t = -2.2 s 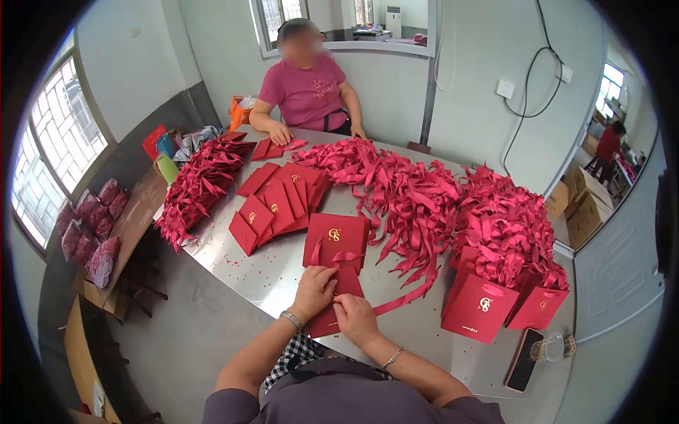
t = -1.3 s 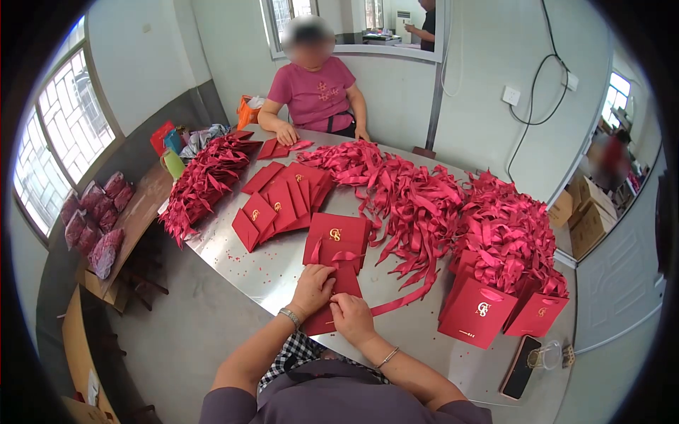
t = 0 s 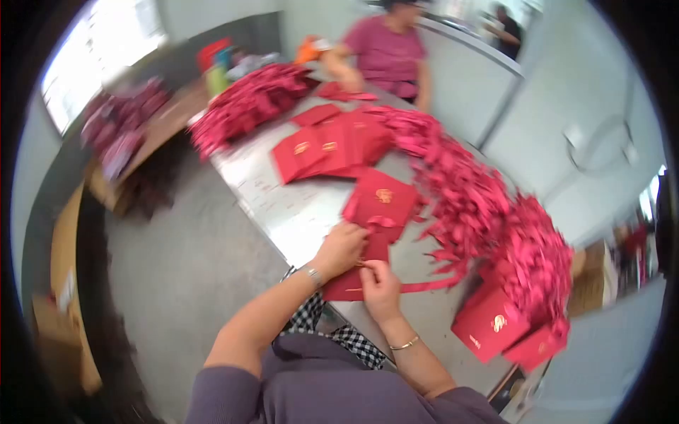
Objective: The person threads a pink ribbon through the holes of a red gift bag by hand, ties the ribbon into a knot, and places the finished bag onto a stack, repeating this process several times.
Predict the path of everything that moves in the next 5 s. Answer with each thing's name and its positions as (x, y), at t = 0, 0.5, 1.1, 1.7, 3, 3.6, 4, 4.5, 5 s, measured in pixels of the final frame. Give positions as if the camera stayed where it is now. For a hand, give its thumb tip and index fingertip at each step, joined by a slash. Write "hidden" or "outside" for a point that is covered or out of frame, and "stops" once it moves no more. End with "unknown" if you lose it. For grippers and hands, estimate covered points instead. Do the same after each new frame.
pink satin ribbon: (419, 286) (424, 285) (423, 279) (419, 274) (420, 274) (422, 281) (382, 255) (383, 273) (393, 279)
left hand: (363, 243)/(368, 234) (362, 241)/(368, 233) (364, 240)/(368, 230) (365, 243)/(368, 238) (356, 256)/(359, 254) (363, 249)/(369, 254) (349, 215)/(346, 218) (332, 249)/(332, 244) (331, 250)/(328, 247)
right hand: (364, 269)/(366, 264) (364, 267)/(366, 263) (365, 265)/(369, 259) (380, 264)/(382, 261) (367, 255)/(372, 262) (357, 258)/(373, 252) (371, 260)/(381, 254) (387, 289)/(394, 267) (423, 320)/(415, 310)

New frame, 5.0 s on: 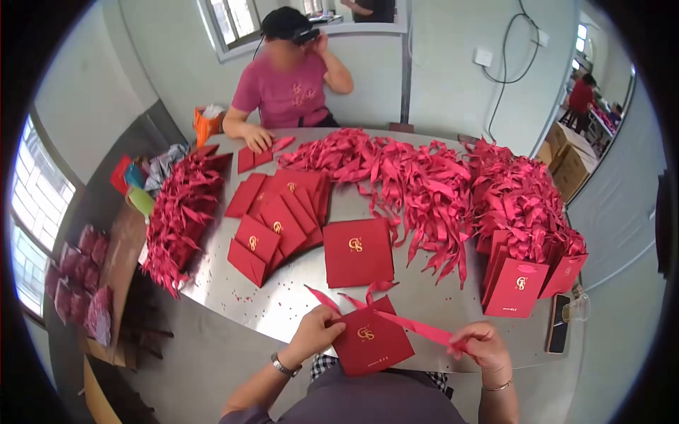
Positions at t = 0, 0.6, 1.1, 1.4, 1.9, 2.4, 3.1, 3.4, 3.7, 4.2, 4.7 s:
red gift bag with gold logo: (369, 338) (380, 338) (386, 334) (381, 335) (377, 339) (381, 336) (376, 333) (375, 333) (375, 330) (374, 330) (379, 324)
pink satin ribbon: (416, 328) (434, 312) (415, 310) (397, 305) (395, 309) (397, 310) (390, 309) (394, 302) (404, 304) (398, 302) (395, 296)
left hand: (342, 326)/(338, 324) (356, 325)/(350, 321) (362, 320)/(357, 316) (365, 317)/(362, 313) (359, 321)/(359, 315) (357, 322)/(354, 318) (354, 321)/(352, 318) (353, 318)/(351, 314) stops
right hand: (462, 345)/(450, 339) (466, 312)/(460, 314) (417, 318)/(414, 316) (371, 316)/(376, 320) (363, 318)/(370, 320) (364, 324)/(374, 328) (361, 323)/(371, 328) (368, 321)/(374, 323) (367, 321)/(375, 324) (360, 318)/(371, 322) (360, 317)/(371, 321)

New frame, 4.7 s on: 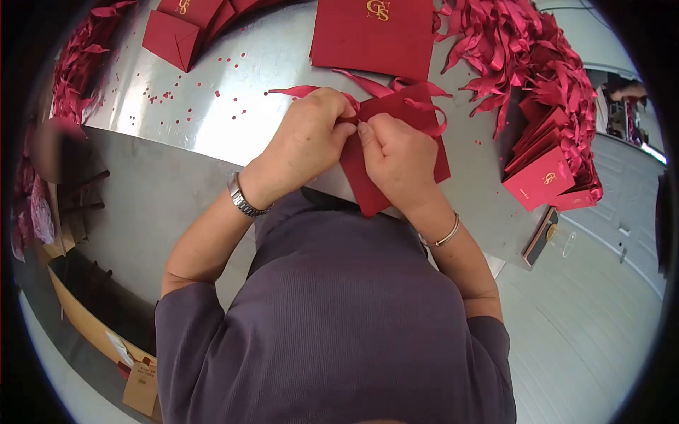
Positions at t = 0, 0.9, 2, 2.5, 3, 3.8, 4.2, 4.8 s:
red gift bag with gold logo: (390, 148) (403, 152) (423, 170) (418, 164) (401, 175) (398, 167) (407, 168) (398, 170)
pink satin ribbon: (431, 112) (421, 112) (438, 138) (431, 134) (389, 121) (388, 135) (412, 142) (397, 147)
left hand: (347, 126)/(345, 113) (346, 127)/(354, 114) (380, 135)/(394, 138) (364, 142)/(365, 141) (344, 119)/(342, 111) (299, 56)/(301, 42) (390, 146)/(399, 134) (387, 111)/(395, 99)
right hand: (362, 128)/(376, 139) (371, 140)/(376, 135) (382, 164)/(385, 157) (366, 164)/(382, 166) (387, 147)/(392, 149) (416, 175)/(443, 146) (421, 175)/(445, 149) (426, 135)/(417, 147)

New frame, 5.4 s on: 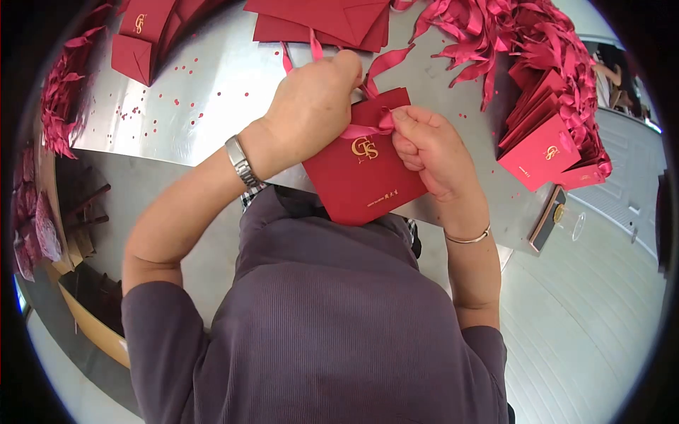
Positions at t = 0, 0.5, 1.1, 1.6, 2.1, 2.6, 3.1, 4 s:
red gift bag with gold logo: (365, 159) (364, 158) (355, 151) (350, 150) (472, 159) (514, 126) (510, 128) (507, 142)
pink satin ribbon: (364, 130) (362, 137) (345, 113) (341, 118) (524, 179) (551, 130) (547, 129) (543, 137)
left hand: (347, 84)/(346, 77) (354, 87)/(347, 83) (325, 38)/(324, 34) (302, 146)/(285, 129) (518, 191)/(535, 140) (532, 162)/(551, 140) (506, 161)/(513, 116) (478, 167)/(497, 156)
right hand: (395, 114)/(382, 125) (378, 130)/(384, 136) (378, 145)/(396, 126) (384, 148)/(393, 133) (540, 209)/(552, 202) (536, 167)/(557, 170) (542, 167)/(564, 169) (544, 167)/(563, 169)

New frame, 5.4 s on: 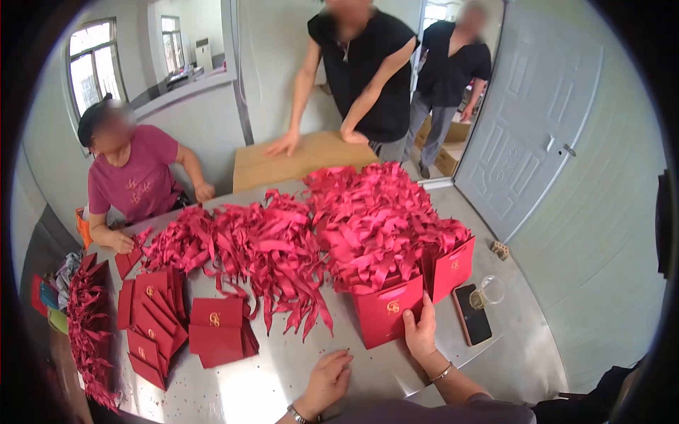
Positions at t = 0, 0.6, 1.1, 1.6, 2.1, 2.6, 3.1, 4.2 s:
red gift bag with gold logo: (215, 325) (215, 325) (215, 325) (215, 325) (215, 325) (219, 324) (233, 369) (253, 396)
left hand: (349, 371)/(351, 358) (350, 370)/(350, 360) (349, 373)/(352, 363) (348, 372)/(351, 362) (289, 387)/(287, 376) (206, 347)/(195, 342) (221, 390)/(209, 388) (244, 381)/(237, 369)
right hand: (406, 313)/(425, 294) (413, 321)/(434, 297) (592, 126)/(559, 147) (608, 134)/(590, 154) (335, 337)/(334, 338) (242, 338)/(247, 322) (256, 321)/(252, 303) (254, 377)/(255, 373)

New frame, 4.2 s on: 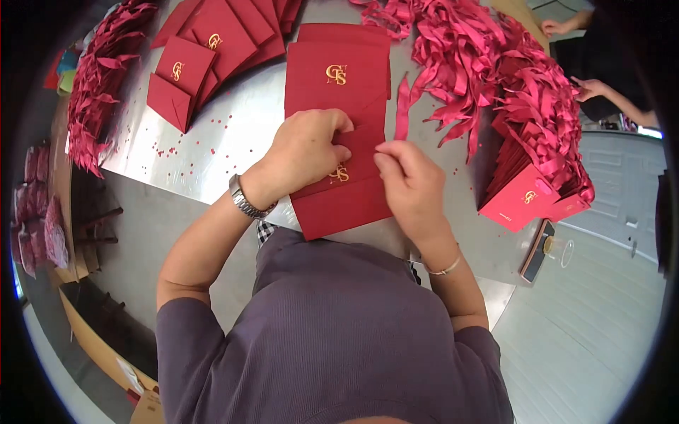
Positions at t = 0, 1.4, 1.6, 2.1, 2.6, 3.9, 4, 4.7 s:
red gift bag with gold logo: (339, 180) (338, 200) (338, 198) (341, 201) (342, 205) (324, 181) (324, 183) (348, 197)
pink satin ribbon: (402, 119) (394, 117) (404, 122) (400, 126) (387, 136) (441, 211) (434, 212) (341, 139)
left hand: (343, 153)/(341, 131) (347, 153)/(349, 158) (349, 158)/(336, 160) (309, 129)/(310, 133) (284, 120)/(289, 123) (285, 155)/(281, 156) (286, 158)/(282, 159) (309, 166)/(308, 159)
right hand: (379, 156)/(385, 151) (351, 171)/(362, 156) (340, 176)/(348, 160) (351, 169)/(354, 150) (353, 166)/(361, 149) (464, 246)/(461, 223) (451, 234)/(441, 225) (329, 169)/(327, 168)

